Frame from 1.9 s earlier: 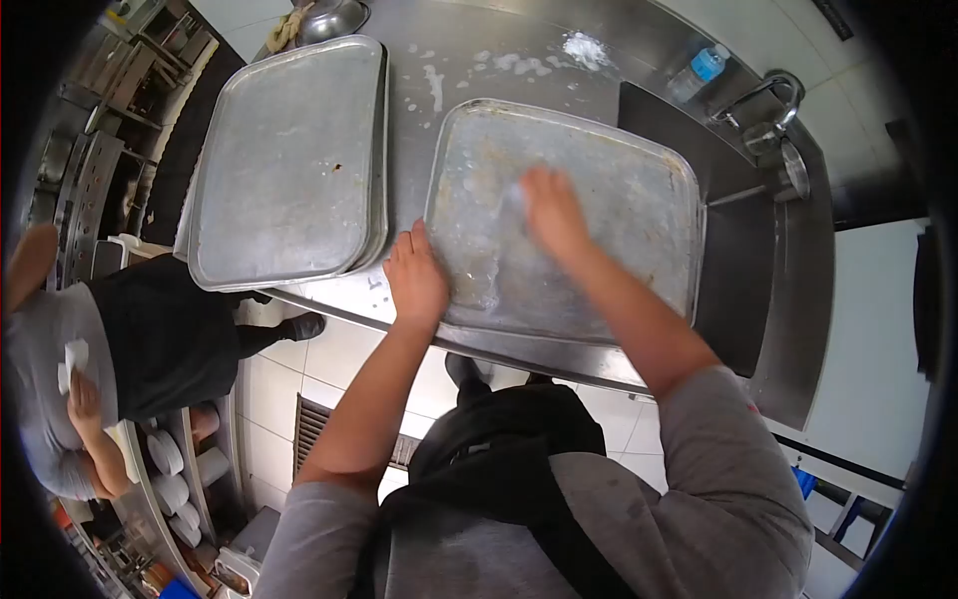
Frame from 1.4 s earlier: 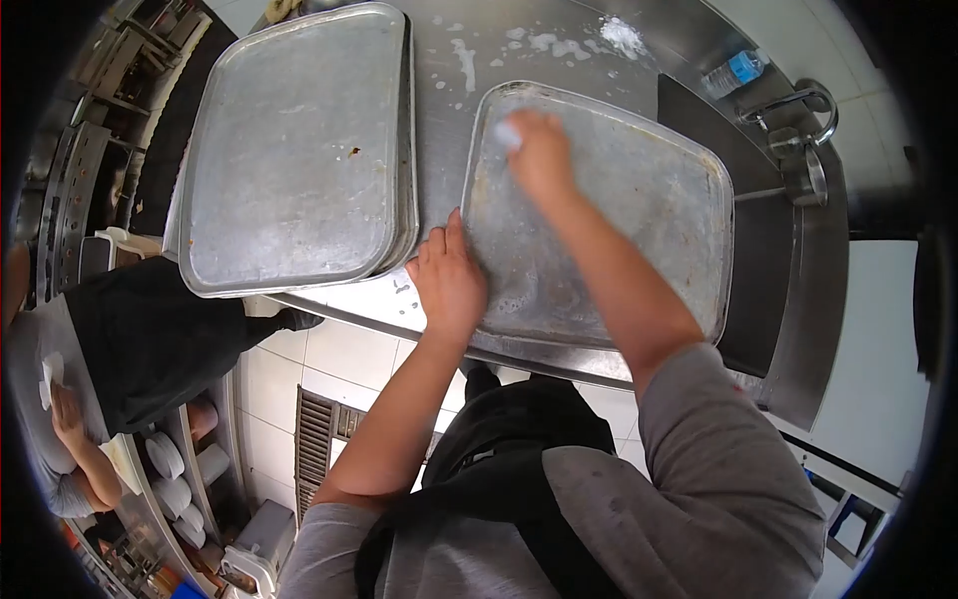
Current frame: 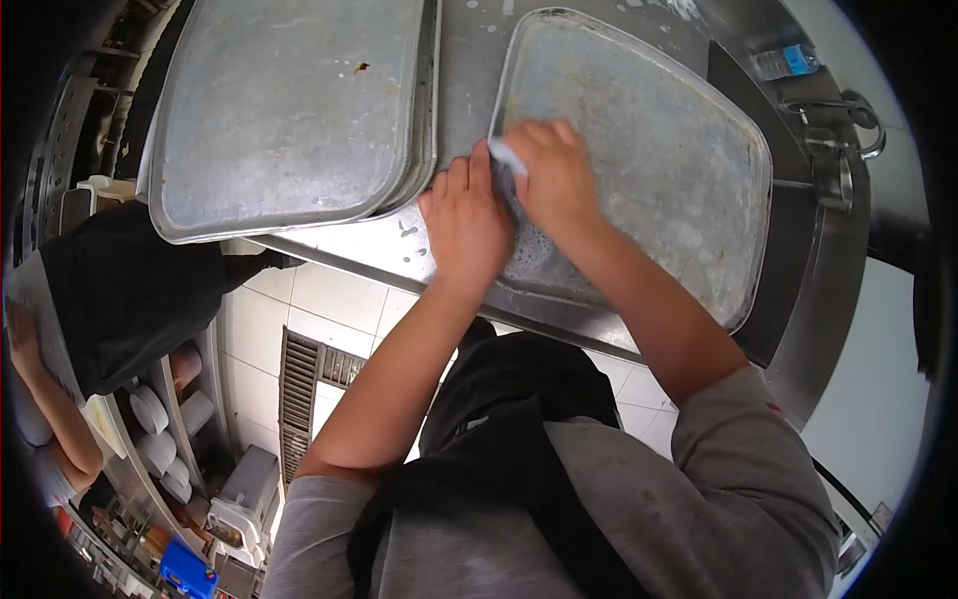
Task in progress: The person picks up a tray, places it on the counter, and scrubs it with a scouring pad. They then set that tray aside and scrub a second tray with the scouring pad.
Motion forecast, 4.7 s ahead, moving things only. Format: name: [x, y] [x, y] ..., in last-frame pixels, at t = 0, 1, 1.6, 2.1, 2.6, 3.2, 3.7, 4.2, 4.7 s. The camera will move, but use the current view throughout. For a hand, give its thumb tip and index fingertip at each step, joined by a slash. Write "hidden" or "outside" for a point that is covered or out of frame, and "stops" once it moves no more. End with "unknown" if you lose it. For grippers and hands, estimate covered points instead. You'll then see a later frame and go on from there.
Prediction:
grey-green scouring pad: [510, 157] [522, 79] [531, 29] [513, 160] [574, 66] [555, 133] [527, 63] [510, 136] [531, 37]
right hand: [528, 135]/[510, 109] [531, 97]/[521, 78] [541, 38]/[531, 20] [516, 153]/[506, 140] [582, 81]/[574, 59] [564, 141]/[550, 120] [532, 85]/[518, 68] [518, 140]/[505, 126] [539, 44]/[530, 27]

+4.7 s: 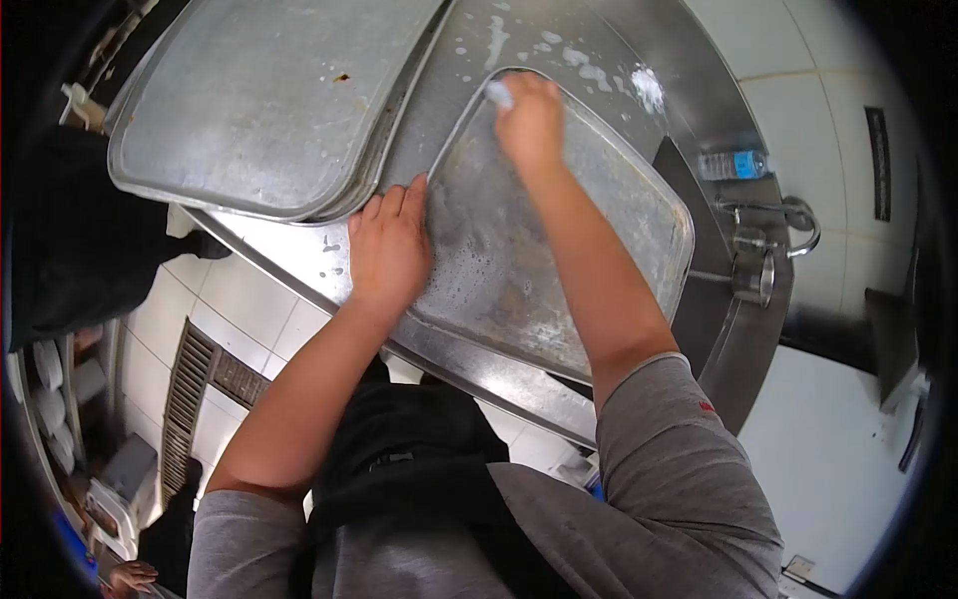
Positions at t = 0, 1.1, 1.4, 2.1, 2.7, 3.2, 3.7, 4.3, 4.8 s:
stained metal baking tray: [549, 228] [550, 230] [556, 229] [559, 236] [550, 243] [543, 227] [533, 219] [530, 215] [535, 211]
grey-green scouring pad: [501, 96] [601, 141] [471, 180] [508, 221] [532, 132] [501, 178] [486, 116] [484, 123] [459, 162]
left hand: [413, 224]/[418, 179] [415, 225]/[426, 175] [413, 220]/[421, 173] [423, 210]/[414, 199] [426, 209]/[412, 215] [423, 210]/[412, 211] [418, 214]/[411, 208] stops
right hand: [506, 104]/[504, 87] [598, 150]/[606, 136] [480, 183]/[476, 160] [524, 210]/[517, 191] [533, 151]/[530, 129] [503, 190]/[495, 170] [489, 129]/[481, 108] [478, 147]/[471, 122] [462, 176]/[455, 156]

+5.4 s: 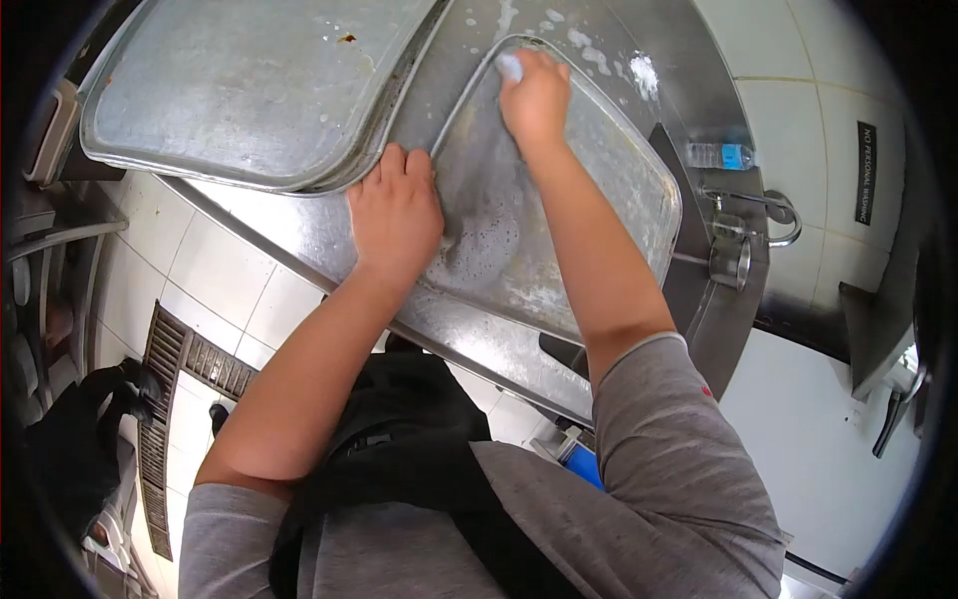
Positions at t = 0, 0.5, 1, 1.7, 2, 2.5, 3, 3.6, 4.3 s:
stained metal baking tray: [549, 193] [555, 187] [567, 192] [568, 197] [559, 196] [543, 191] [543, 191] [542, 186] [587, 214]
grey-green scouring pad: [512, 67] [500, 100] [500, 160] [515, 177] [535, 117] [518, 139] [535, 61] [478, 121] [664, 321]
left hand: [426, 173]/[417, 168] [432, 178]/[422, 175] [432, 175]/[421, 174] [425, 176]/[433, 129] [434, 176]/[433, 129] [427, 178]/[432, 134] [419, 180]/[429, 133] [421, 182]/[429, 136] [437, 179]/[434, 156]
right hand: [501, 83]/[500, 62] [503, 113]/[502, 94] [507, 165]/[500, 144] [533, 162]/[527, 146] [536, 140]/[533, 123] [516, 144]/[512, 129] [526, 75]/[527, 59] [475, 133]/[470, 113] [677, 305]/[672, 297]

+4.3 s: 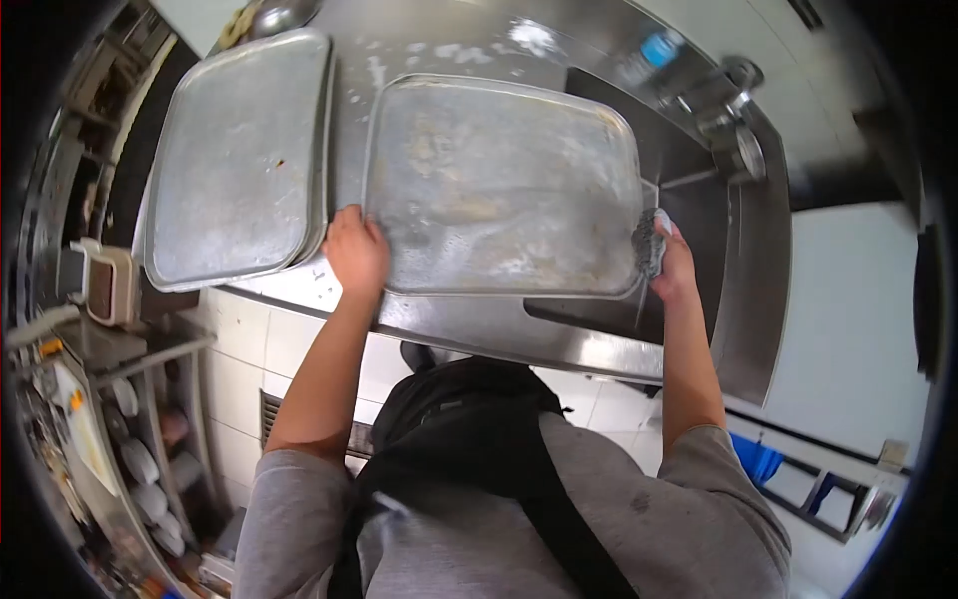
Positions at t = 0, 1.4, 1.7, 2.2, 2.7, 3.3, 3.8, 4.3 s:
stained metal baking tray: [504, 186] [592, 139] [508, 212] [504, 202] [488, 194] [487, 201] [480, 202] [471, 198]
grey-green scouring pad: [650, 244] [726, 282] [667, 283] [611, 148] [537, 44] [422, 147] [502, 143] [578, 146]
left hand: [371, 221]/[362, 207] [448, 209]/[426, 211] [374, 259]/[357, 253] [367, 212]/[370, 163] [360, 174]/[371, 143] [361, 170]/[347, 142] stops
right hand: [654, 221]/[648, 217] [738, 261]/[735, 255] [677, 266]/[669, 264] [616, 124]/[602, 123] [536, 44]/[548, 35] [453, 144]/[453, 132] [504, 145]/[509, 132] [548, 143]/[556, 135]

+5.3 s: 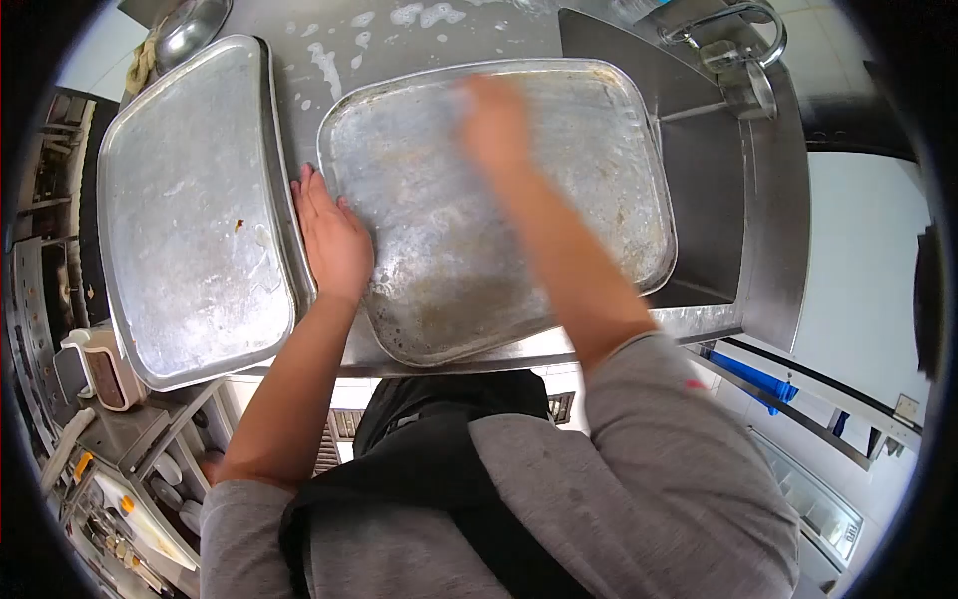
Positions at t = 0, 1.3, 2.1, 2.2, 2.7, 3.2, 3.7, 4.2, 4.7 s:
stained metal baking tray: [498, 207] [495, 201] [496, 197] [495, 198] [501, 191] [506, 188] [494, 179] [485, 179] [468, 181]
grey-green scouring pad: [465, 99] [543, 75] [428, 81] [544, 64] [577, 57] [533, 56] [385, 78] [331, 105] [328, 107]
right hand: [466, 107]/[462, 89] [541, 84]/[537, 61] [432, 86]/[430, 69] [504, 67]/[506, 57] [562, 63]/[564, 52] [536, 54]/[534, 50] [394, 85]/[395, 69] [333, 119]/[330, 101] [331, 115]/[333, 96]

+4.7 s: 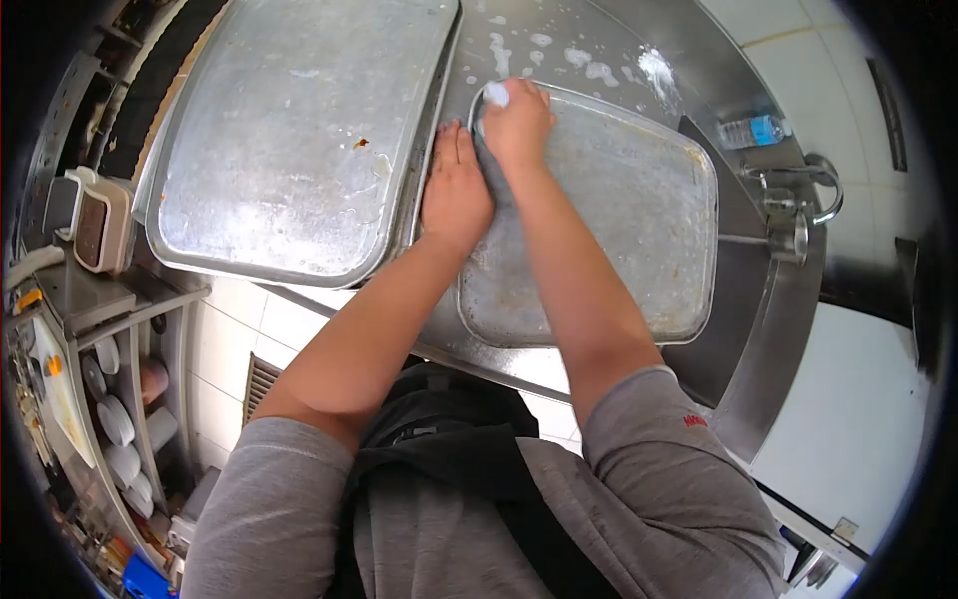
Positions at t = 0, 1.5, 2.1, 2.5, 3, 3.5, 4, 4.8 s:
stained metal baking tray: [590, 219] [601, 238] [610, 243] [606, 243] [607, 242] [610, 234] [596, 223] [589, 224]
grey-green scouring pad: [497, 94] [627, 163] [604, 150] [620, 148] [567, 125] [535, 118] [523, 168] [550, 213]
left hand: [470, 166]/[458, 128] [481, 160]/[482, 121] [491, 174]/[518, 139] [493, 175]/[513, 146] [509, 171]/[520, 147] [497, 150]/[493, 121] [482, 153]/[477, 124] [481, 153]/[477, 121]
right hand: [496, 102]/[506, 88] [626, 171]/[633, 157] [603, 157]/[614, 150] [623, 149]/[632, 141] [595, 134]/[600, 120] [541, 133]/[543, 118] [525, 178]/[519, 160] [560, 216]/[540, 178]

